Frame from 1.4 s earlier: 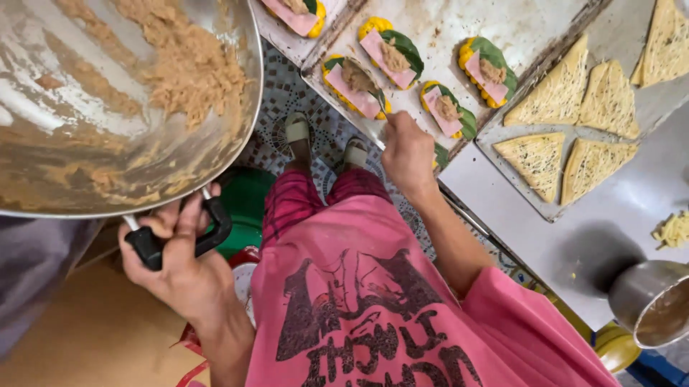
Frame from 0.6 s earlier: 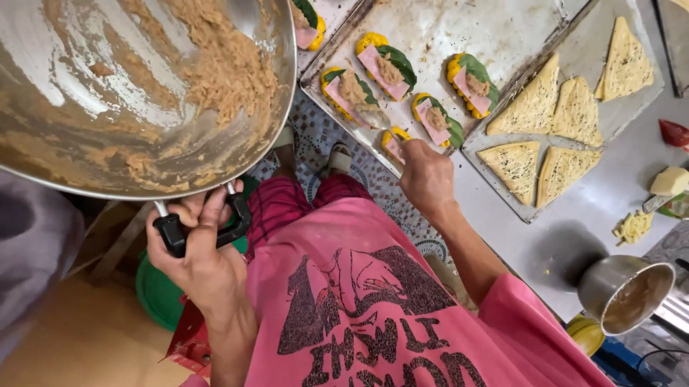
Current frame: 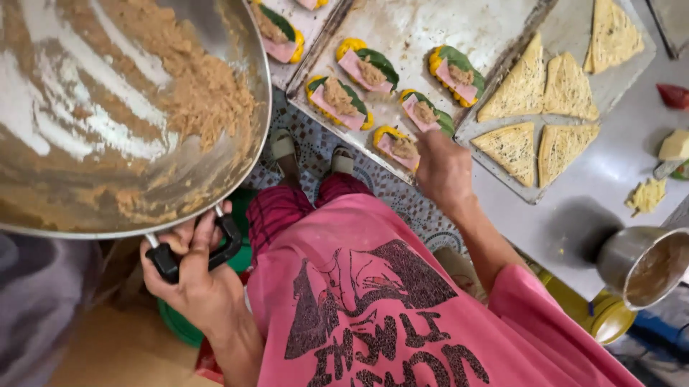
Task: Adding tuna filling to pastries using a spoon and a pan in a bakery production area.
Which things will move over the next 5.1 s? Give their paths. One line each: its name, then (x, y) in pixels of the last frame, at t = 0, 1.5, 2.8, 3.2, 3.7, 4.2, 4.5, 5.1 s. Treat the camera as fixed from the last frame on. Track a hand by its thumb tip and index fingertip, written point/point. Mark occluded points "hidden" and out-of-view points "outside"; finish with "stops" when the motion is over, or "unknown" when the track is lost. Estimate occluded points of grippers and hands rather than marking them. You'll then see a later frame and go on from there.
steel pan with black handle: (113, 102) (181, 41) outside outside outside hidden outside hidden
metal spoon: (404, 126) (457, 106) (475, 34) outside outside outside outside outside
left hand: (209, 221)/(168, 215) (241, 214)/(219, 228) (295, 150)/(249, 123) outside outside unknown
right hand: (426, 137)/(422, 148) (468, 134)/(469, 136) (470, 83)/(492, 78) outside outside outside outside outside

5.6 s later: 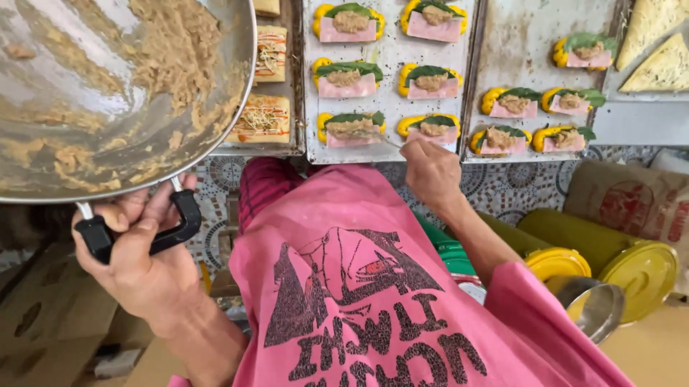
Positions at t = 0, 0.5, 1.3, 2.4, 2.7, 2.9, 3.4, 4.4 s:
steel pan with black handle: (102, 75) (116, 53) (248, 29) (188, 180) (186, 158) (198, 139) (270, 59) (172, 101)
metal spoon: (382, 140) (405, 124) (353, 87) (406, 73) (394, 24) (370, 58) (360, 110) outside
left hand: (154, 225)/(126, 229) (205, 200)/(164, 203) (291, 174)/(283, 172) (272, 252)/(267, 276) (299, 231)/(287, 258) (314, 210)/(305, 231) (353, 179)/(349, 179) (284, 203)/(284, 235)
right hand: (418, 147)/(409, 155) (440, 141)/(430, 148) (390, 80)/(386, 83) (419, 83)/(425, 71) (429, 18)/(429, 38) (415, 51)/(414, 65) (389, 102)/(392, 104) outside

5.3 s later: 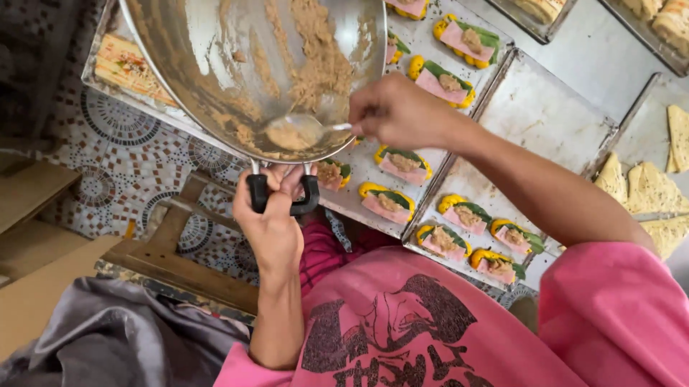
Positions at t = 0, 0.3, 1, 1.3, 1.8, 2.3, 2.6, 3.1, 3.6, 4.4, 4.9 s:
steel pan with black handle: (258, 59) (202, 63) (207, 84) (248, 101) (243, 70) (324, 67) (368, 54) (283, 40) (235, 41) (336, 31) (347, 19)
metal spoon: (326, 129) (409, 76) (522, 108) (468, 133) (400, 121) (420, 130) (405, 148) (531, 75) (467, 94) (397, 108) (368, 136)
left hand: (292, 188)/(278, 190) (245, 173)/(221, 180) (197, 188)/(169, 208) (228, 218)/(213, 228) (288, 212)/(268, 221) (322, 200)/(312, 201) (348, 186)/(345, 180) (285, 190)/(270, 189) (271, 193)/(246, 198) (320, 183)/(312, 183) (344, 171)/(327, 176)
right hand: (357, 130)/(352, 133) (428, 97)/(439, 101) (527, 128)/(536, 136) (499, 174)/(490, 164) (450, 139)/(437, 147) (469, 141)/(462, 147) (438, 157)/(436, 156) (540, 104)/(545, 105) (485, 122)/(480, 120) (429, 122)/(414, 124) (392, 146)/(396, 151)

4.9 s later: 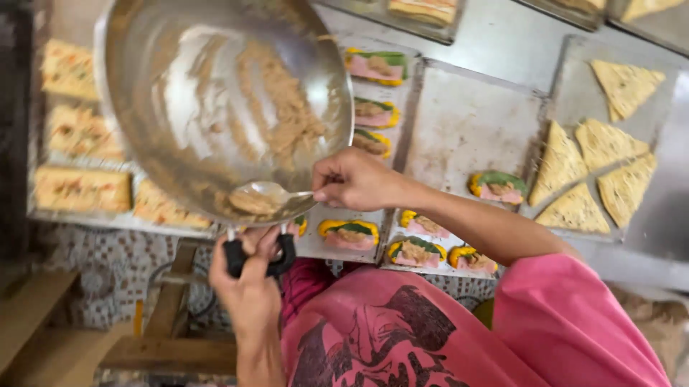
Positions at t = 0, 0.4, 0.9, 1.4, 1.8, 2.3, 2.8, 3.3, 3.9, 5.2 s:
steel pan with black handle: (226, 108) (186, 89) (158, 107) (130, 89) (42, 63) outside outside (32, 125) (28, 116) (205, 195)
metal spoon: (289, 196) (421, 51) (399, 66) (242, 157) (209, 131) (313, 43) (166, 109) (143, 228) (327, 117) (506, 232)
left hand: (270, 239)/(253, 251) (242, 247)/(227, 258) (230, 255)/(211, 269) (187, 246)/(168, 250) (114, 238)/(86, 244) (38, 252)/(42, 272) (65, 270)/(42, 279) (99, 296)/(69, 308) (81, 292)/(59, 312) (158, 282)/(124, 254)
right hand: (315, 197)/(320, 201) (431, 70)/(436, 72) (419, 81)/(422, 88) (295, 150)/(285, 167) (234, 141)/(235, 148) (340, 61)/(329, 67) (221, 107)/(208, 114) (173, 229)/(181, 231) (339, 137)/(344, 146) (509, 248)/(510, 246)

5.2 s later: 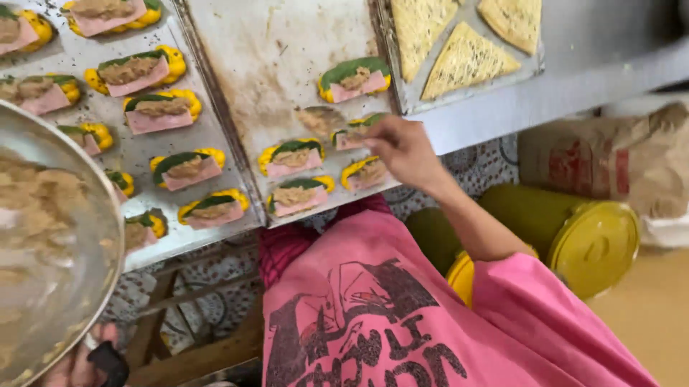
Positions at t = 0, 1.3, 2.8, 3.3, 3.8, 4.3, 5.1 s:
steel pan with black handle: (38, 242) (213, 225) (275, 314) (251, 339) (302, 330) (305, 329) (294, 353)
metal spoon: (344, 129) (336, 171) (398, 125) (389, 154) (346, 235) (396, 252) (410, 174)
left hand: (14, 348)/outside (299, 312)/(292, 324) (376, 365)/(375, 378) (389, 353)/(377, 343) (403, 347)/(402, 360) (395, 328)/(393, 346) (384, 376)/(383, 386)
right hand: (358, 145)/(357, 142) (346, 173)/(371, 159) (430, 121)/(433, 133) (420, 153)/(417, 159) (373, 214)/(378, 214) (419, 242)/(412, 239) (441, 167)/(429, 174)

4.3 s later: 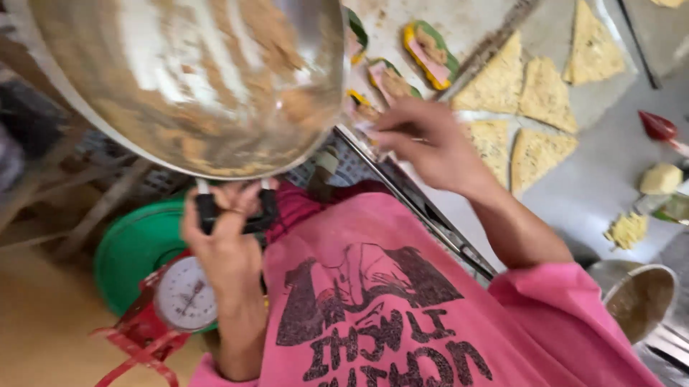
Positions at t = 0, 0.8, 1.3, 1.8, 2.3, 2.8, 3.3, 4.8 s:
steel pan with black handle: (188, 70) (142, 72) (136, 65) (186, 46) outside outside outside outside
metal spoon: (347, 121) (387, 142) (395, 135) (324, 66) (278, 107) (394, 6) (361, 28) (282, 85)
left hand: (250, 192)/(229, 199) (182, 215)/(168, 220) (197, 212)/(183, 224) (236, 208)/(221, 216) (228, 161)/(213, 169) (158, 110)/(126, 117) (98, 98)/(78, 92) (183, 173)/(171, 174)
right hand: (371, 136)/(372, 125) (409, 163)/(398, 156) (421, 163)/(420, 168) (371, 80)/(367, 85) (305, 113)/(308, 117) (404, 40)/(405, 38) (388, 61)/(374, 55) (323, 93)/(329, 102)

